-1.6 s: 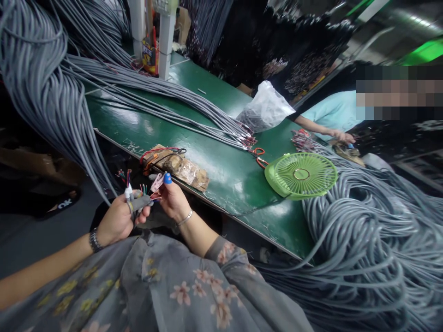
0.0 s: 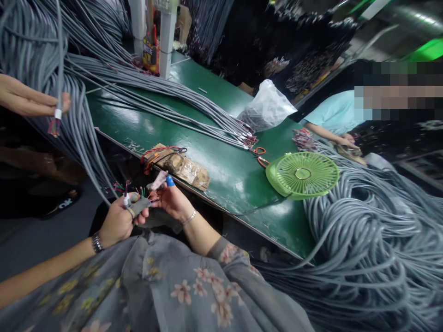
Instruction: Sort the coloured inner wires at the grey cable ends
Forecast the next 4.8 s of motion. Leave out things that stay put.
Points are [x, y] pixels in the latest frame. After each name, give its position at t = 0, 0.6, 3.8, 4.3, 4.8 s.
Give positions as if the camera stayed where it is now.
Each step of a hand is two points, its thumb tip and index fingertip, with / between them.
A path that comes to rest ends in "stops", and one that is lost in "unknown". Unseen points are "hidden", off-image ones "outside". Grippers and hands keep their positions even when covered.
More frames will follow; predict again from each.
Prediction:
bunch of grey cable ends with coloured wires: [131, 203] [144, 211] hidden hidden [92, 212]
single grey cable: hidden hidden [271, 102] [350, 23] [269, 169]
left hand: [152, 203]/[142, 207] [161, 210]/[155, 213] unknown
right hand: [160, 172]/[152, 191] [148, 206]/[152, 209] [288, 63]/[269, 93] outside [331, 136]/[273, 155]

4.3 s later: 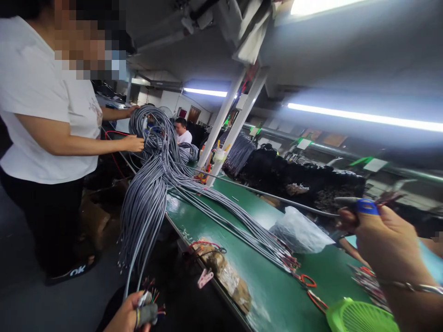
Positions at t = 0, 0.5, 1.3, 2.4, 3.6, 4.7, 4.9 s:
bunch of grey cable ends with coloured wires: hidden [144, 284] [156, 289] [172, 318] [178, 293] [176, 295] [178, 298]
single grey cable: [339, 217] [320, 295] [195, 320] [183, 313] hidden hidden hidden
right hand: [339, 189]/[346, 209] [343, 280]/[321, 286] [210, 322]/outside [186, 306]/[188, 314] [192, 299]/[194, 300] [192, 297]/[194, 306] [194, 295]/[194, 305]

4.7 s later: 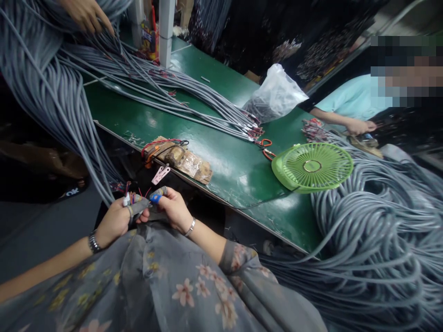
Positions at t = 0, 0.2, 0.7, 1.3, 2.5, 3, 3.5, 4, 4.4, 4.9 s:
bunch of grey cable ends with coloured wires: [130, 201] [133, 202] [129, 201] [126, 199] [139, 188] [126, 194] [133, 192] [128, 196] [127, 191] [133, 193]
left hand: [151, 204]/[145, 207] [152, 207]/[145, 210] [151, 203]/[143, 205] [148, 201]/[142, 205] [158, 198]/[151, 198] [153, 198]/[143, 205] [158, 195]/[149, 200] [155, 199]/[147, 206] [155, 194]/[145, 198] [158, 196]/[150, 203]
right hand: [148, 195]/[155, 198] [147, 194]/[155, 197] [146, 193]/[153, 196] [144, 197]/[153, 200] [161, 159]/[156, 172] [159, 165]/[157, 176] [161, 161]/[159, 172] [164, 158]/[156, 174] [161, 162]/[160, 175] [165, 160]/[157, 173]

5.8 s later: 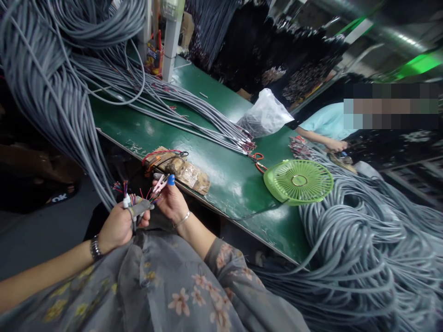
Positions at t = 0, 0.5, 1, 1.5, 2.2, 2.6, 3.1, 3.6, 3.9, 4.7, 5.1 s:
bunch of grey cable ends with coloured wires: [129, 201] [124, 201] [126, 200] [127, 208] [138, 216] [130, 210] [123, 206] [126, 209] [129, 209] [121, 206] [130, 195]
left hand: [154, 206]/[145, 207] [150, 205]/[143, 207] [151, 205]/[142, 207] [151, 210]/[142, 216] [157, 227]/[146, 234] [153, 214]/[145, 219] [148, 209]/[141, 213] [150, 212]/[142, 218] [151, 215]/[143, 220] [146, 208]/[138, 211] [149, 202]/[142, 208]
right hand: [165, 168]/[156, 180] [163, 172]/[157, 184] [161, 170]/[154, 178] [164, 182]/[152, 198] [137, 212]/[144, 210] [149, 210]/[152, 207] [144, 202]/[152, 206] [150, 193]/[153, 202] [137, 208]/[149, 208] [166, 178]/[157, 193] [165, 172]/[155, 187]

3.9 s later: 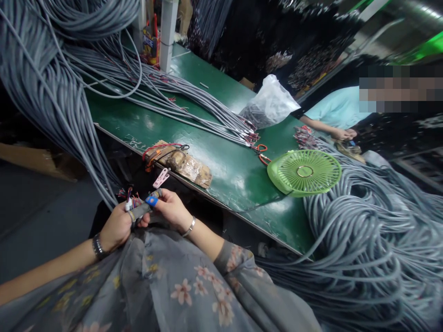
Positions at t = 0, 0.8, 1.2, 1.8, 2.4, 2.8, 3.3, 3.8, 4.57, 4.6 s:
bunch of grey cable ends with coloured wires: [132, 204] [123, 202] [131, 190] [133, 194] [133, 194] [132, 197] [131, 194] [128, 199] [131, 197] [131, 196]
left hand: [154, 209]/[145, 214] [148, 202]/[141, 206] [151, 197]/[144, 203] [156, 200]/[148, 206] [158, 196]/[148, 202] [156, 198]/[147, 206] [156, 197]/[149, 199] [154, 201]/[146, 204] [156, 195]/[148, 200] [156, 195]/[148, 200]
right hand: [139, 203]/[152, 202] [167, 172]/[159, 188] [166, 166]/[156, 181] [166, 162]/[156, 178] [163, 166]/[156, 176] [167, 163]/[155, 177] [163, 165]/[154, 176] stops

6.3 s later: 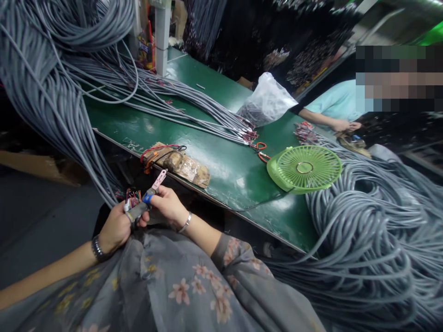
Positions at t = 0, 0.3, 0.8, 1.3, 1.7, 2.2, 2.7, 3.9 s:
left hand: [151, 207]/[145, 210] [151, 203]/[143, 207] [147, 199]/[141, 203] [155, 196]/[150, 203] [155, 197]/[148, 203] [157, 199]/[149, 204] [153, 197]/[145, 204] [153, 204]/[145, 208]
right hand: [138, 199]/[147, 198] [139, 193]/[148, 197] [166, 177]/[158, 191] [164, 176]/[160, 186] [166, 168]/[158, 181] [165, 164]/[155, 177] [164, 167]/[156, 180] [145, 198]/[152, 201]

